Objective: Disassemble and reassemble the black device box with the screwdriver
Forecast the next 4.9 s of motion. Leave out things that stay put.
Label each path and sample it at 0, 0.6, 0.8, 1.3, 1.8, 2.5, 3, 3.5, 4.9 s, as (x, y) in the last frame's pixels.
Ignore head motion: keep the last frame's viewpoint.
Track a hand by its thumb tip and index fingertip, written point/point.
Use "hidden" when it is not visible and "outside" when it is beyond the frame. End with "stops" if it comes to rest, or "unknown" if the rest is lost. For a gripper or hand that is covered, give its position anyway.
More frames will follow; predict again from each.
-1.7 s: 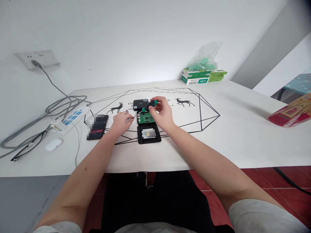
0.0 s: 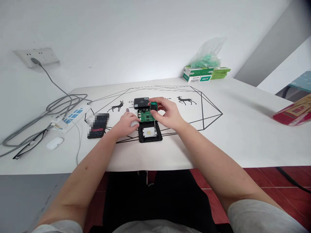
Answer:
green and black screwdriver: (154, 109) (155, 110) (155, 110) (155, 112) (159, 109) (157, 111) (160, 109) (158, 111) (156, 112)
right hand: (151, 111)/(147, 102) (151, 113)/(148, 104) (150, 113)/(150, 105) (158, 106)/(148, 105) (153, 106)/(159, 104) (160, 103)/(152, 102) (151, 105)/(160, 104) (161, 103)/(151, 104) (155, 104)/(151, 103)

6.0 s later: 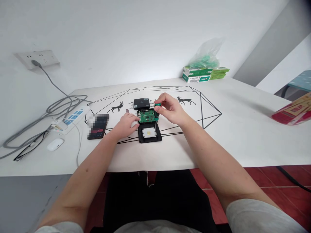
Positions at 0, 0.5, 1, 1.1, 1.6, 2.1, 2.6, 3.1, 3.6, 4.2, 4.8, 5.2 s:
green and black screwdriver: (157, 112) (169, 104) (172, 111) (172, 111) (172, 111) (172, 111) (172, 111) (172, 111) (172, 111) (172, 111) (169, 108) (157, 107)
black device cover with label and inner metal plate: (149, 133) (151, 133) (132, 112) (128, 110) (139, 112) (146, 114) (148, 120) stops
black device case with green circuit board: (147, 116) (147, 116) (147, 117) (146, 116) (149, 123) (148, 125) (149, 127) stops
left hand: (138, 124)/(140, 122) (152, 137)/(149, 134) (133, 108)/(132, 112) (128, 105)/(128, 109) (140, 113)/(137, 110) (142, 124)/(139, 109) (145, 132)/(143, 115) (143, 131)/(143, 117) (144, 129)/(143, 119) (142, 123)/(140, 114) (130, 115)/(134, 114) (133, 116)/(136, 115)
right hand: (154, 108)/(154, 105) (165, 105)/(165, 101) (150, 121)/(150, 120) (151, 124)/(149, 124) (145, 124)/(142, 110) (151, 126)/(144, 108) (155, 131)/(145, 118) (155, 132)/(145, 117) (151, 127)/(146, 113) (151, 128)/(146, 114) (169, 102)/(171, 103) (160, 106)/(162, 104)

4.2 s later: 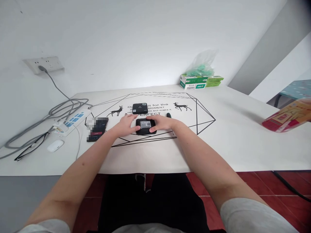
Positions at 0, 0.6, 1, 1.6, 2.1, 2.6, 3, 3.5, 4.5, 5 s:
green and black screwdriver: (169, 116) (166, 113) (155, 112) (150, 114) (150, 114) (156, 111) (155, 112) (156, 112) (155, 113) (153, 116)
left hand: (140, 127)/(138, 118) (130, 119)/(134, 118) (132, 120)/(135, 119) (131, 119)/(133, 118) (132, 120)/(135, 119) (132, 119)/(138, 118) (134, 120)/(141, 121) (129, 119)/(135, 116) (134, 117)/(137, 117) (141, 124)/(143, 121)
right hand: (149, 132)/(145, 118) (166, 108)/(169, 108) (158, 111)/(160, 109) (155, 114)/(155, 111) (154, 114)/(155, 111) (160, 109)/(161, 107) (159, 110)/(160, 108) (159, 109)/(161, 108) (158, 109)/(159, 109) (155, 112)/(155, 111)

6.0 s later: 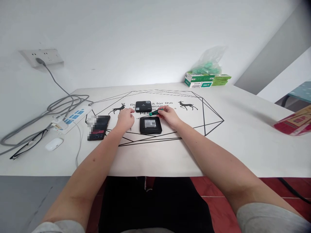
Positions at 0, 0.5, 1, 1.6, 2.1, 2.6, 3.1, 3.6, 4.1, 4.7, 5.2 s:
green and black screwdriver: (154, 113) (154, 112) (170, 108) (169, 109) (170, 108) (171, 108) (172, 105) (169, 106) (159, 105) stops
left hand: (132, 116)/(135, 113) (134, 117)/(137, 115) (152, 137)/(151, 117) (150, 136)/(151, 118) (151, 137)/(151, 119) (151, 136)/(152, 119) (154, 136)/(154, 117) (148, 140)/(145, 117) stops
right hand: (156, 111)/(159, 109) (156, 110)/(159, 108) (172, 103)/(174, 104) (171, 104)/(172, 105) unknown

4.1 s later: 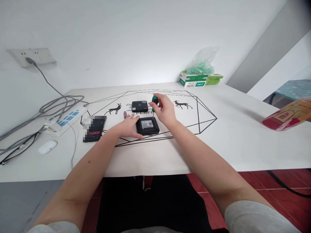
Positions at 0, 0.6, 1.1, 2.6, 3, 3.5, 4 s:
right hand: (150, 102)/(152, 95) (151, 101)/(156, 97) (156, 99)/(152, 94) (154, 99)/(155, 95) (152, 101)/(151, 97) (159, 98)/(152, 94) (153, 100)/(157, 97)

